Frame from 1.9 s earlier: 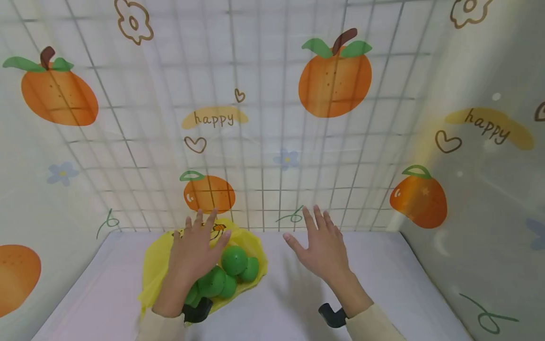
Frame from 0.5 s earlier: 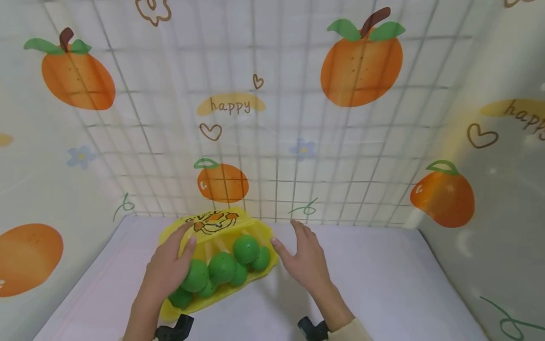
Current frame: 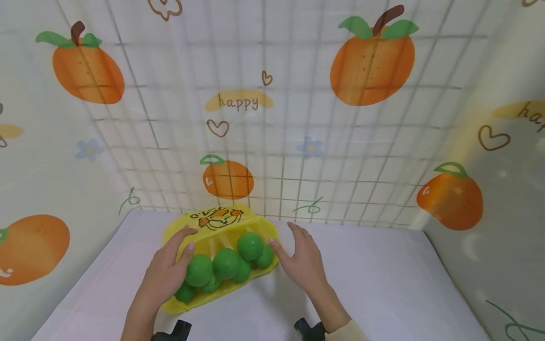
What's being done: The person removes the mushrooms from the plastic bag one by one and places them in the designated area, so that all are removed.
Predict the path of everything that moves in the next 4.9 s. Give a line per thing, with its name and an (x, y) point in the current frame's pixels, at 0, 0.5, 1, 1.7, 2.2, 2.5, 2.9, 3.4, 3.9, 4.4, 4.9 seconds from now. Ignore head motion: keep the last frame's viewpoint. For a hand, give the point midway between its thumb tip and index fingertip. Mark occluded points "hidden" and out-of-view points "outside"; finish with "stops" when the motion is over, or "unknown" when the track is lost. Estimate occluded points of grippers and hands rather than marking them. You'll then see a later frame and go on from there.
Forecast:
green-capped toy mushroom: (250, 245) (250, 245) (250, 245) (250, 245) (249, 243) (250, 243) (250, 242) (253, 242) (263, 240) (286, 235) (316, 224)
left hand: (217, 232) (219, 243) (216, 240) (209, 241) (202, 244) (204, 243) stops
right hand: (297, 229) (290, 231) (281, 233) (270, 238) (268, 238) (268, 239) (272, 239) (274, 239) (286, 236) (311, 231) (343, 222)

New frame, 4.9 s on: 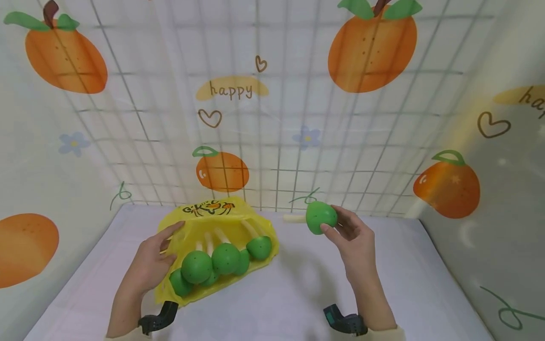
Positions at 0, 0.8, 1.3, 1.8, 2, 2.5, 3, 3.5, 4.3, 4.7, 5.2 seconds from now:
green-capped toy mushroom: (315, 218) (335, 228) (344, 233) (346, 236) (347, 236) (341, 232) stops
right hand: (341, 215) (360, 224) (370, 230) (374, 232) (375, 232) (379, 231) (382, 228) (363, 216) (301, 218) (266, 232) (250, 245)

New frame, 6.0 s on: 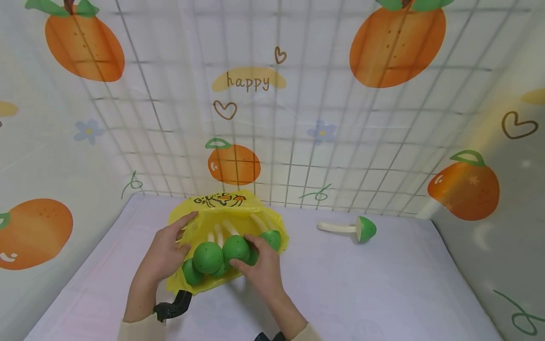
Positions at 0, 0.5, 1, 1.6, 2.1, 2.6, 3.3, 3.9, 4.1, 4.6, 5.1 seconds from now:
green-capped toy mushroom: (236, 248) (239, 244) (242, 242) (247, 236) (264, 231) (292, 225) (333, 223) (343, 230) (343, 230) (347, 235) (352, 240)
right hand: (257, 244) (260, 239) (264, 235) (270, 228) (290, 223) (318, 218) (356, 217) (367, 222) (368, 224) (372, 228) (376, 233)

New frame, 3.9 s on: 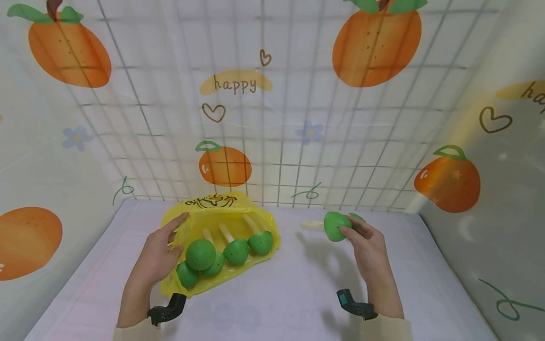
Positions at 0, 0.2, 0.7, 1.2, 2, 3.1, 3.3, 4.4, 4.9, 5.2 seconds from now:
green-capped toy mushroom: (332, 226) (332, 227) (336, 232) (341, 236) (315, 272) stops
right hand: (356, 219) (357, 221) (361, 224) (366, 229) (370, 240) (364, 231) (356, 225) (246, 236) (221, 243) (220, 245)

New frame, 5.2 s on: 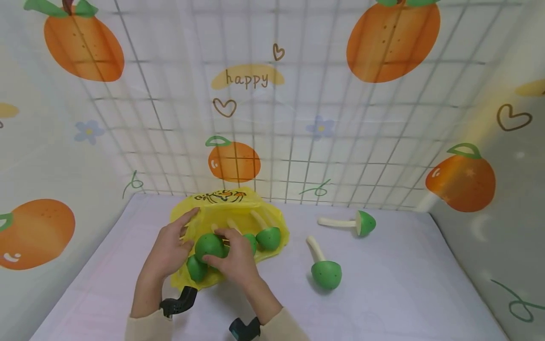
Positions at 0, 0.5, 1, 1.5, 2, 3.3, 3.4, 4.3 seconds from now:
green-capped toy mushroom: (209, 247) (209, 247) (214, 244) (230, 239) (255, 230) (336, 219) (338, 220) (349, 232)
right hand: (229, 240) (229, 241) (235, 237) (252, 231) (278, 224) (361, 212) (363, 214) (373, 226)

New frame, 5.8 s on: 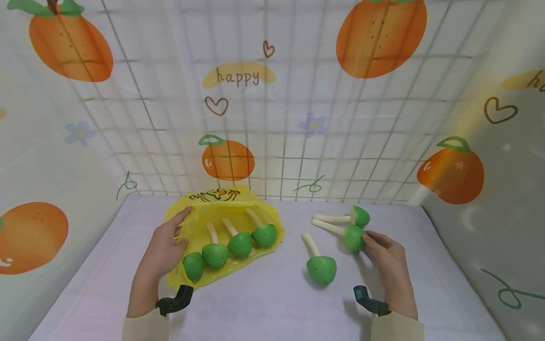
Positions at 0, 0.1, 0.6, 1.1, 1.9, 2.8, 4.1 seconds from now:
right hand: (377, 231) (378, 230) (380, 219) (346, 209) (293, 222) (288, 227) (284, 229)

